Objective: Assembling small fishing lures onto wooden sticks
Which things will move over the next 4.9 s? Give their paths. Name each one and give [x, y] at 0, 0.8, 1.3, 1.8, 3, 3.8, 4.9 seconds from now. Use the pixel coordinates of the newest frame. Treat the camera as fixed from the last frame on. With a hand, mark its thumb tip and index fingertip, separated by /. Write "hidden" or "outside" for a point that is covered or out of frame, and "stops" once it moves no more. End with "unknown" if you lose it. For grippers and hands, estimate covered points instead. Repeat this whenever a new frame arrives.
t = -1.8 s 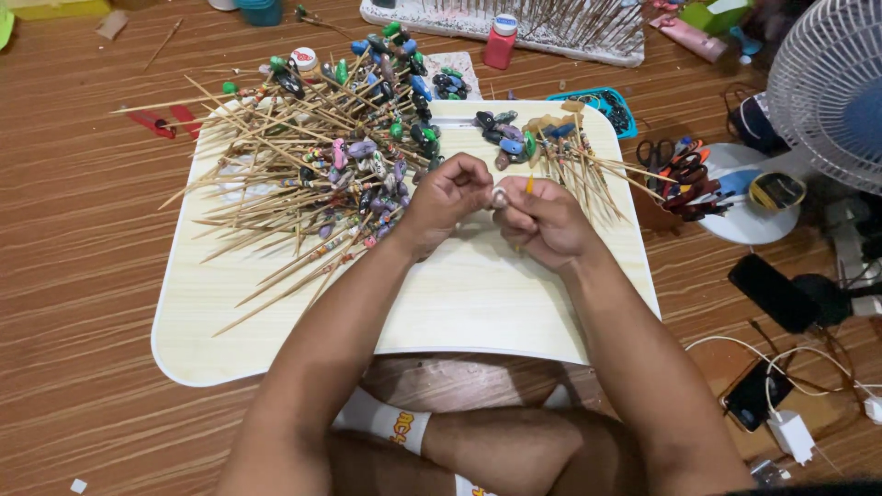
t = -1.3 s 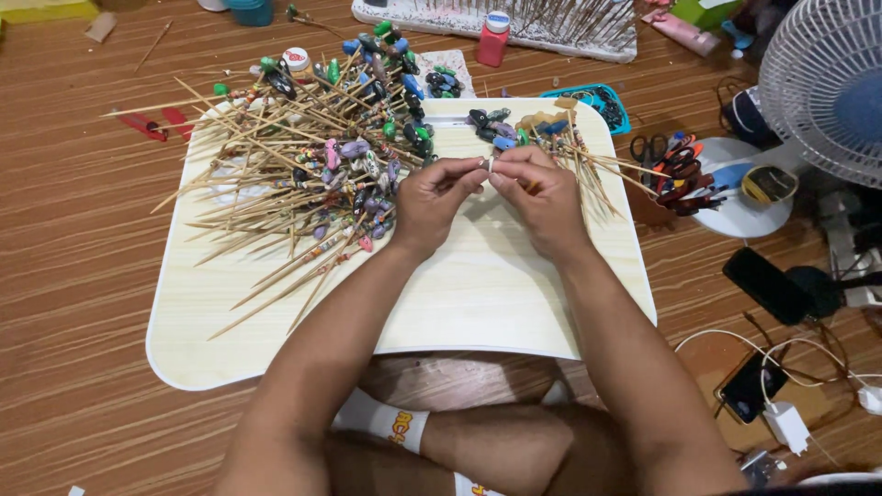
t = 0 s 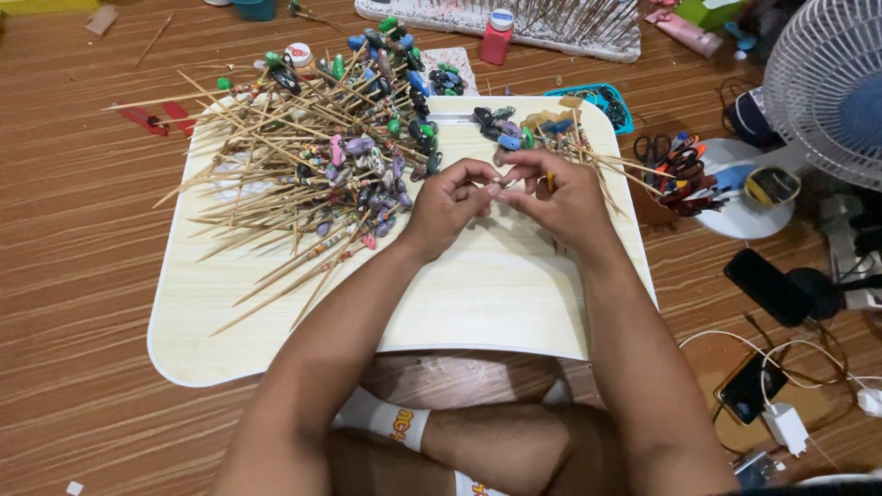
left hand: [499, 189]/[498, 177] [496, 182]/[494, 173] [490, 178]/[494, 176] [510, 188]/[498, 164] [492, 174]/[496, 162] [502, 183]/[494, 158] [501, 180]/[496, 167]
right hand: [498, 201]/[504, 160] [505, 186]/[512, 143] [502, 179]/[503, 161] [509, 189]/[517, 172] [503, 187]/[508, 174] [501, 181]/[507, 171] [502, 170]/[502, 157]

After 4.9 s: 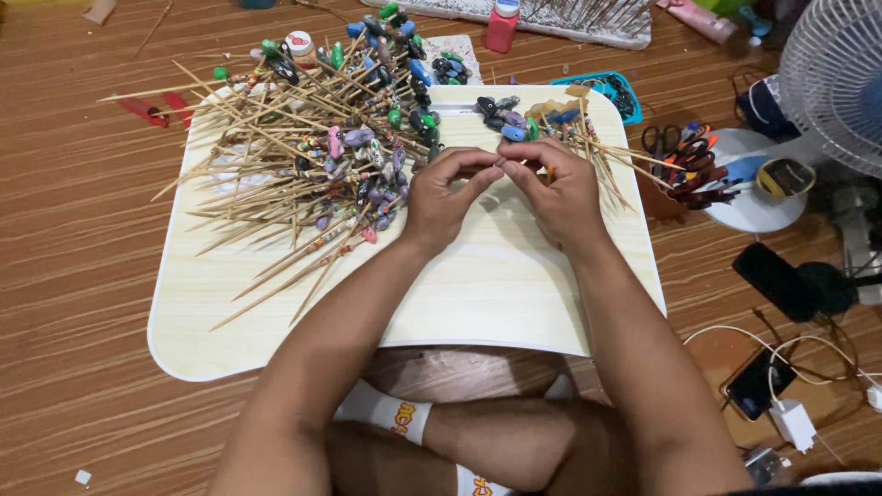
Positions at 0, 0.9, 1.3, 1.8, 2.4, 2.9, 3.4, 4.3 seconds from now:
left hand: [499, 172]/[494, 158] [504, 173]/[492, 151] [497, 168]/[492, 158] [497, 165]/[496, 148] [507, 182]/[494, 146] [498, 172]/[498, 149] [489, 161]/[489, 136] [491, 164]/[486, 137]
right hand: [500, 161]/[499, 148] [504, 161]/[500, 142] [501, 164]/[497, 151] [503, 159]/[503, 145] [520, 152]/[518, 149] [514, 154]/[511, 151] [520, 155]/[514, 139] [505, 158]/[501, 153]

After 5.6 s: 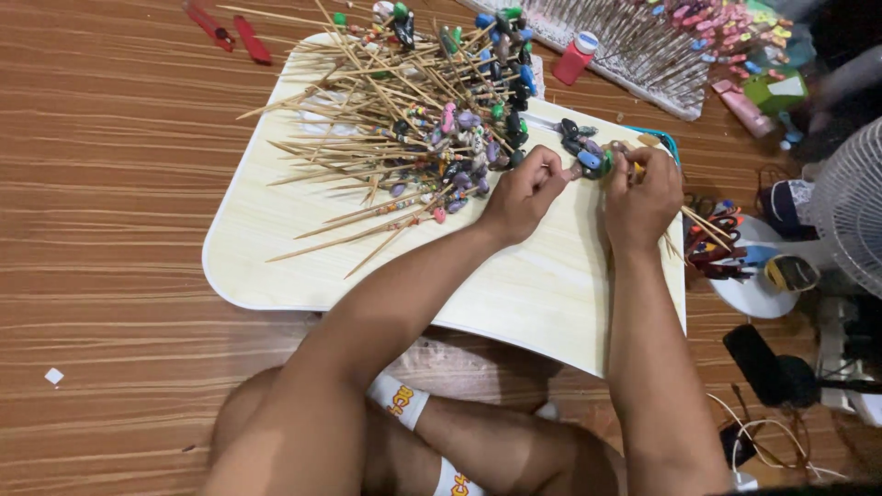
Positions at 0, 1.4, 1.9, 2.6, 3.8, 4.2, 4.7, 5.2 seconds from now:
thin yellow-handled tool: [638, 169] [567, 128] [685, 148] [632, 182] [600, 187] [589, 189] [592, 201] [590, 181]
small dark navy lure body: hidden [532, 137] [647, 134] [567, 184] [575, 178] [571, 180] [583, 188] [573, 171]
paint-stained wooden skewer: hidden hidden [639, 104] hidden [649, 152] [647, 192] [634, 226] hidden
left hand: [569, 175]/[559, 180] [585, 240]/[551, 262] [570, 208]/[562, 234] [587, 197]/[585, 171] [585, 187]/[582, 163] [587, 189]/[589, 167] [586, 199]/[597, 177] [585, 186]/[584, 160]
right hand: [618, 154]/[629, 158] [528, 144]/[540, 123] [652, 140]/[655, 142] [601, 186]/[615, 154] [585, 186]/[595, 181] [593, 192]/[587, 189] [597, 215]/[589, 206] [598, 184]/[590, 192]

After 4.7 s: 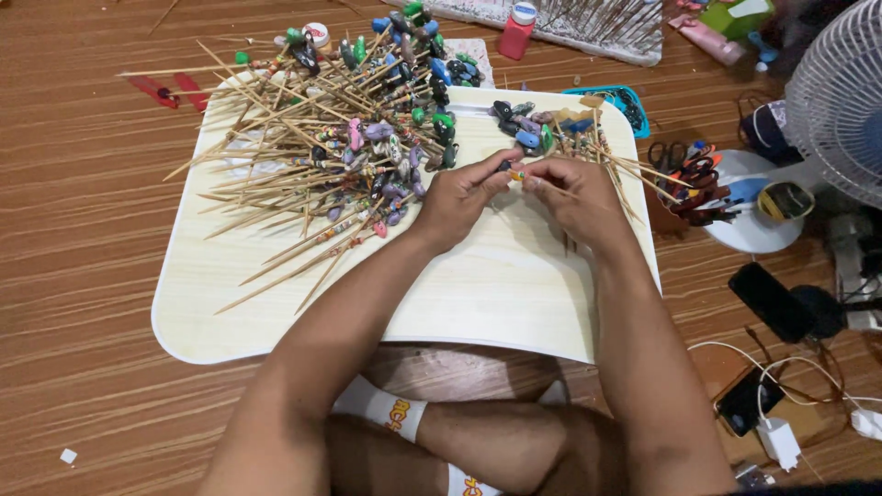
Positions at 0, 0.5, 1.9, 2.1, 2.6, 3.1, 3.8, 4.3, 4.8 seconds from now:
thin yellow-handled tool: [520, 176] [507, 158] [503, 245] [495, 242] [491, 252] [485, 254] [477, 257] [480, 262] [495, 245]
small dark navy lure body: [503, 167] [488, 152] [488, 241] [478, 242] [473, 248] [481, 244] [472, 237] [473, 239] [475, 221]
paint-stained wooden skewer: [564, 193] hidden [549, 265] [521, 261] [523, 282] [485, 244] [480, 238] [477, 239] [515, 209]
left hand: [508, 177]/[515, 152] [503, 164]/[496, 138] [489, 245]/[499, 230] [481, 249]/[489, 228] [478, 259]/[484, 239] [476, 253]/[482, 239] [475, 246]/[466, 233] [476, 243]/[481, 230] [489, 231]/[470, 231]
right hand: [529, 189]/[518, 182] [514, 159]/[510, 169] [488, 249]/[499, 250] [489, 252]/[506, 242] [481, 256]/[492, 245] [492, 242]/[487, 247] [474, 257]/[480, 223] [464, 257]/[475, 251] [476, 240]/[493, 247]

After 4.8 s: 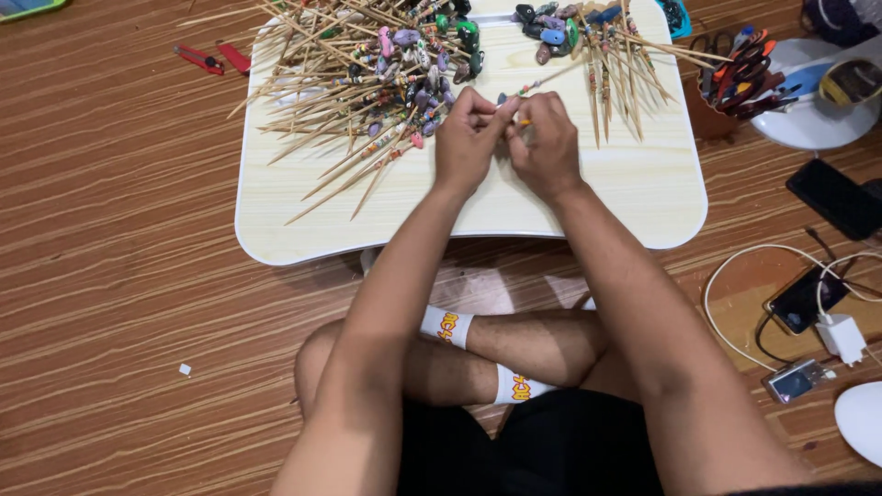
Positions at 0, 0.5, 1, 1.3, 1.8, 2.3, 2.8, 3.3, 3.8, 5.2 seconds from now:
thin yellow-handled tool: [524, 124] [545, 106] [563, 110] [556, 112] [555, 111] [548, 108] [542, 104] [535, 100] [542, 105] [546, 99]
small dark navy lure body: [503, 101] [514, 104] [510, 115] [509, 112] [508, 112] [452, 88] [460, 82] [508, 91] [501, 100] [500, 88]
paint-stained wooden skewer: [540, 83] [519, 73] [498, 62] [497, 65] [494, 62] [504, 96] [596, 63] hidden hidden hidden
left hand: [516, 106]/[500, 114] [512, 105]/[515, 75] [519, 121]/[527, 109] [518, 120]/[525, 107] [520, 120]/[519, 101] [454, 93]/[465, 78] [474, 85]/[465, 54] [514, 103]/[507, 91] [516, 108]/[503, 97] [497, 89]/[497, 79]
right hand: [506, 123]/[522, 124] [522, 104]/[515, 86] [523, 122]/[531, 113] [519, 123]/[521, 106] [526, 116]/[530, 111] [529, 108]/[539, 105] [608, 71]/[607, 56] [513, 90]/[515, 89] [500, 103]/[504, 96] [499, 99]/[506, 91]

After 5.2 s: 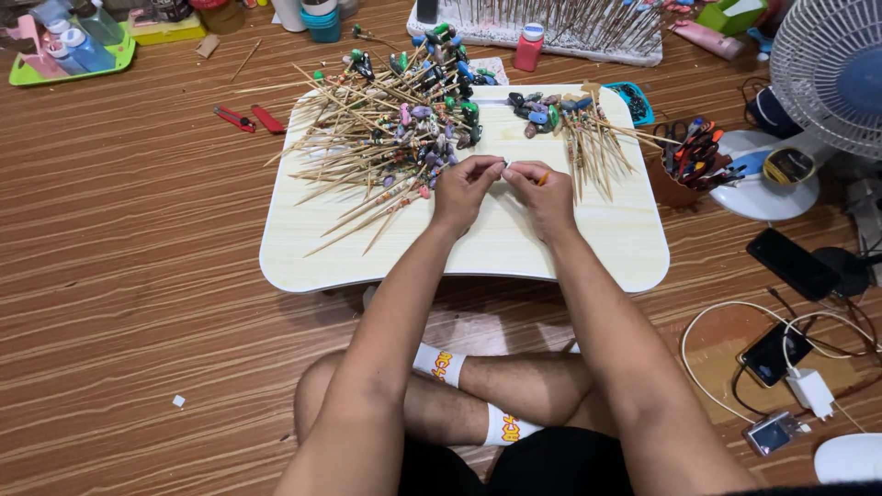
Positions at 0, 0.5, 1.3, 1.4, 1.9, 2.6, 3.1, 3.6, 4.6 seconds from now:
right hand: [502, 175]/[507, 169] [485, 185]/[499, 154] [499, 173]/[511, 149] [500, 175]/[505, 150] [505, 169]/[514, 163] [501, 169]/[506, 159] [505, 176]/[509, 156] [499, 178]/[501, 162] [507, 177]/[505, 172]

